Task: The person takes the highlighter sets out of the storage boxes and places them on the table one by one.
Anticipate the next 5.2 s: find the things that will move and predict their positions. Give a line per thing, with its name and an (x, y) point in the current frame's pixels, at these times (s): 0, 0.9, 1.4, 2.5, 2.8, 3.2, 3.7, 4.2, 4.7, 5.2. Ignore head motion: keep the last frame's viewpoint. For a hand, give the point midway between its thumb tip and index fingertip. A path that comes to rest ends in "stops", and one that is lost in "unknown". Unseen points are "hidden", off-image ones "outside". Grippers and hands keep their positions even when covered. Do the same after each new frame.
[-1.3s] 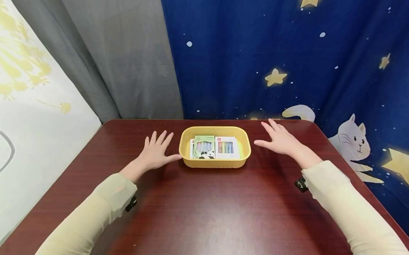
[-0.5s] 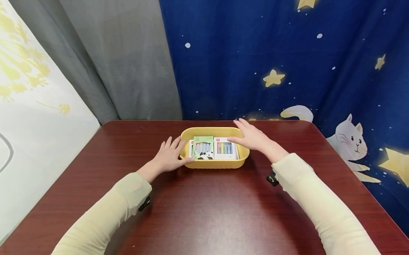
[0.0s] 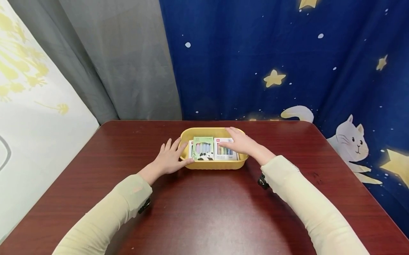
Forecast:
right hand: (219, 136) (214, 146) (213, 148) (217, 147) (217, 147) (218, 146) (219, 146) (219, 146) (221, 143) (221, 141)

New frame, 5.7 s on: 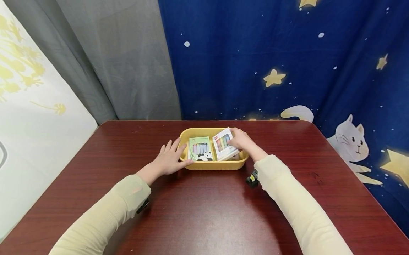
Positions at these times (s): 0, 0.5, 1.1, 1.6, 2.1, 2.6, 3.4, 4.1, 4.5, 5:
white highlighter set box: (225, 144) (231, 138) (244, 135) (253, 136) (263, 141) (271, 149) (271, 168) (261, 185) (258, 188) (256, 190)
right hand: (225, 135) (233, 130) (247, 128) (257, 129) (267, 134) (275, 142) (274, 160) (263, 176) (260, 182) (259, 185)

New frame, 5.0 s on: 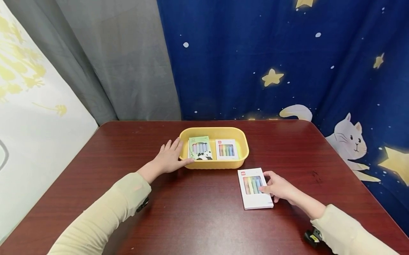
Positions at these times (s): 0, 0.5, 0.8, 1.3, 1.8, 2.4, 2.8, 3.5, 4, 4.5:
right hand: (258, 183) (255, 186) (255, 186) (252, 186) (253, 182) (254, 161) (249, 148) (245, 136) (237, 129) (230, 128)

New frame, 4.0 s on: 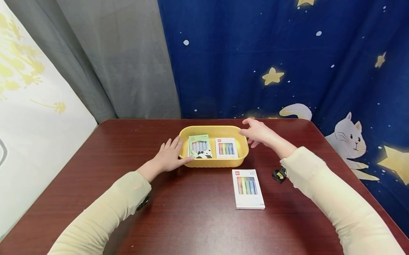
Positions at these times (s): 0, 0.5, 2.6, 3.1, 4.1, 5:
right hand: (237, 128) (230, 127) (219, 147) (220, 146) (220, 146) (223, 139)

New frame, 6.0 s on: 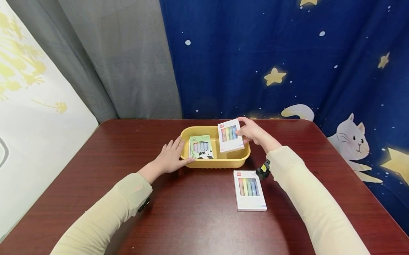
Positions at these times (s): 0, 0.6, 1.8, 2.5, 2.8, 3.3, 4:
white highlighter set box: (231, 135) (242, 131) (267, 149) (274, 169) (275, 175) (276, 181) (276, 187)
right hand: (233, 126) (245, 121) (271, 139) (276, 158) (277, 164) (277, 171) (279, 179)

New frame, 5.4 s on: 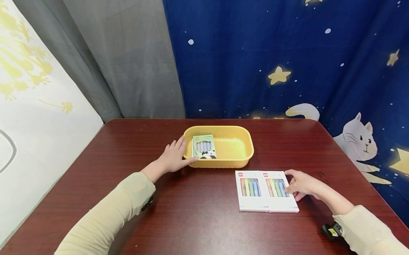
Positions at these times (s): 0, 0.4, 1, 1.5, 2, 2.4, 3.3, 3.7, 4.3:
right hand: (282, 184) (282, 184) (278, 161) (263, 137) (249, 134) (244, 137) stops

